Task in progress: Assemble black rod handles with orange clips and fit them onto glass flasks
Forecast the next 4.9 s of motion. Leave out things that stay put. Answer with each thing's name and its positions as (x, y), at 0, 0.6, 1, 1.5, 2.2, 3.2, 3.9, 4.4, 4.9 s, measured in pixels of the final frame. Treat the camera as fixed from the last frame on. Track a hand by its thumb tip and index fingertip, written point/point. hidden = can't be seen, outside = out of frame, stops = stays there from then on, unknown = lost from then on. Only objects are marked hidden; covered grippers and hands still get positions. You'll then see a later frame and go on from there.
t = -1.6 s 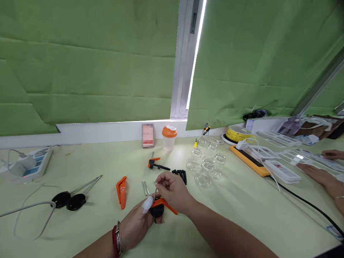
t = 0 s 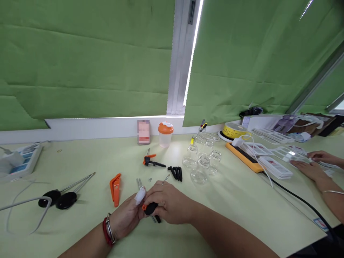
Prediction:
black round handle with metal rod and orange clip: (150, 208) (147, 195) (137, 189) (136, 188) (136, 187) (136, 191) (136, 191) (136, 192) (136, 187)
black plastic tube: hidden hidden hidden hidden (170, 174) (156, 194) (155, 196) (154, 197) (149, 200)
left hand: (146, 189)/(157, 194) (153, 199)/(154, 198) (142, 184)/(143, 185) (139, 183)/(143, 183) (139, 182)/(141, 183) (148, 198)/(144, 187) stops
right hand: (151, 212)/(143, 210) (161, 186)/(159, 173) (182, 175)/(179, 171) (178, 174)/(179, 173) (169, 177)/(169, 176) (158, 196)/(157, 195) (157, 198)/(156, 197) (156, 199)/(155, 198) (146, 205)/(142, 198)

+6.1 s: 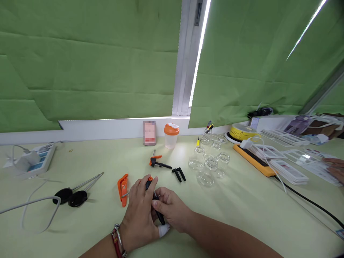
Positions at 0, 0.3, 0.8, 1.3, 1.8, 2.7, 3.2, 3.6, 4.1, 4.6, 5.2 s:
black round handle with metal rod and orange clip: (150, 186) (150, 187) (151, 188) (152, 189) (155, 195) (152, 215) (152, 215) (152, 215) (153, 217) stops
small silver screw: hidden hidden hidden hidden hidden (157, 181) (163, 188) (159, 189) (156, 209) hidden hidden
left hand: (162, 216)/(157, 180) (166, 223)/(159, 180) (165, 226)/(160, 182) (160, 220)/(161, 182) (160, 220)/(160, 184) (153, 207)/(157, 198) (151, 203)/(158, 199) (152, 204)/(158, 200) (156, 207)/(159, 203) stops
right hand: (152, 201)/(152, 199) (152, 202)/(152, 198) (152, 205)/(152, 200) (152, 205)/(153, 200) (151, 207)/(154, 201) (163, 186)/(158, 180) (165, 189)/(163, 191) (161, 194)/(159, 192) (156, 212)/(156, 207) (154, 216)/(154, 209) (154, 219)/(157, 208)

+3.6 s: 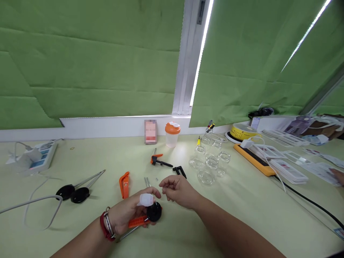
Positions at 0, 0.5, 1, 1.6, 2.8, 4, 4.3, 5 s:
small silver screw: (160, 186) (158, 206) hidden hidden hidden (157, 206) stops
right hand: (162, 192)/(160, 189) (158, 209)/(157, 204) (156, 213)/(156, 206) (156, 216)/(158, 205) (155, 218)/(161, 206) stops

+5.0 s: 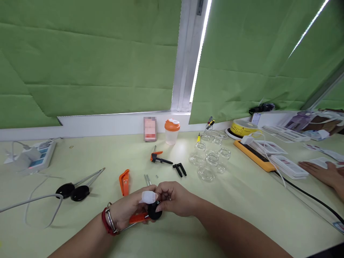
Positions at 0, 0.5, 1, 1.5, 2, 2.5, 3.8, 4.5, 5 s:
left hand: (158, 198)/(157, 199) (158, 198)/(156, 200) (157, 197)/(157, 199) (157, 197)/(157, 200) (157, 198)/(158, 200) (158, 199)/(157, 201) (158, 197)/(157, 199) (156, 197)/(156, 201) (150, 185)/(162, 193)
right hand: (156, 214)/(161, 202) (155, 215)/(159, 204) (154, 215)/(159, 203) (155, 214)/(159, 204) (155, 213)/(158, 204) (158, 211)/(157, 205) (158, 211)/(157, 204) (157, 210)/(156, 203) (157, 202)/(157, 195)

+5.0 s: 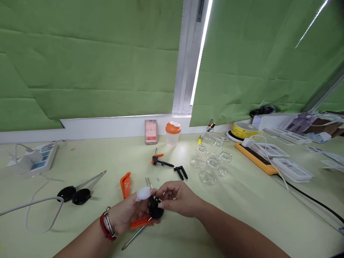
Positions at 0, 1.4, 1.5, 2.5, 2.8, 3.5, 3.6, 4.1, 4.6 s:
black round handle with metal rod and orange clip: (156, 209) (160, 181) (162, 183) (139, 160) (142, 163) (139, 161) stops
black plastic tube: hidden (157, 196) (164, 200) (150, 167) stops
black round handle with metal rod: (81, 196) (81, 196) (81, 196) (81, 196) (81, 196) (86, 198) (86, 199) (90, 200) (121, 203)
orange L-shaped clip: (127, 184) (127, 184) (127, 184) (127, 184) (127, 184) (127, 184) (127, 184) (127, 185) (167, 178)
left hand: (152, 189)/(163, 197) (159, 204)/(155, 186) (154, 188)/(155, 176) (139, 162)/(135, 159) (141, 166)/(137, 162) (99, 182)/(96, 184) (100, 184)/(98, 185) (103, 180)/(105, 181) (141, 189)/(144, 193)
right hand: (159, 206)/(159, 198) (176, 170)/(176, 176) (176, 171)/(176, 177) (165, 187)/(167, 193) (164, 187)/(166, 193) (155, 204)/(154, 201) (148, 211)/(143, 203) (120, 209)/(121, 194) (168, 191)/(168, 178)

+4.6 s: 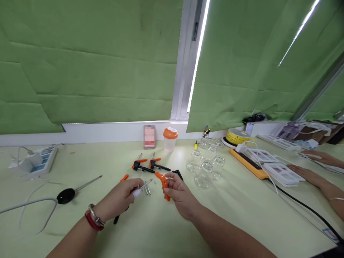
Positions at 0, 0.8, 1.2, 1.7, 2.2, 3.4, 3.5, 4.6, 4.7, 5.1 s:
black round handle with metal rod: (121, 199) hidden hidden hidden (147, 190) (154, 200) (154, 201) (149, 195) (138, 184) (130, 179)
orange L-shaped clip: (163, 181) (160, 191) (164, 197) (167, 206) (167, 198) (162, 199) (162, 199) (155, 190) (143, 178) (136, 173)
left hand: (139, 191)/(142, 195) (145, 198)/(154, 197) (155, 201)/(157, 207) (160, 202)/(162, 206) (155, 194)/(150, 182) (165, 215)/(164, 202) (165, 214)/(163, 202) (150, 184)/(154, 188) (139, 175)/(143, 178) (132, 171)/(134, 174)
right hand: (164, 192)/(165, 180) (164, 192)/(161, 196) (166, 189)/(164, 199) (164, 197)/(164, 198) (166, 197)/(165, 193) (168, 201)/(158, 198) (167, 201)/(157, 198) (167, 200)/(158, 190) (169, 196)/(163, 184) (152, 197)/(153, 191)

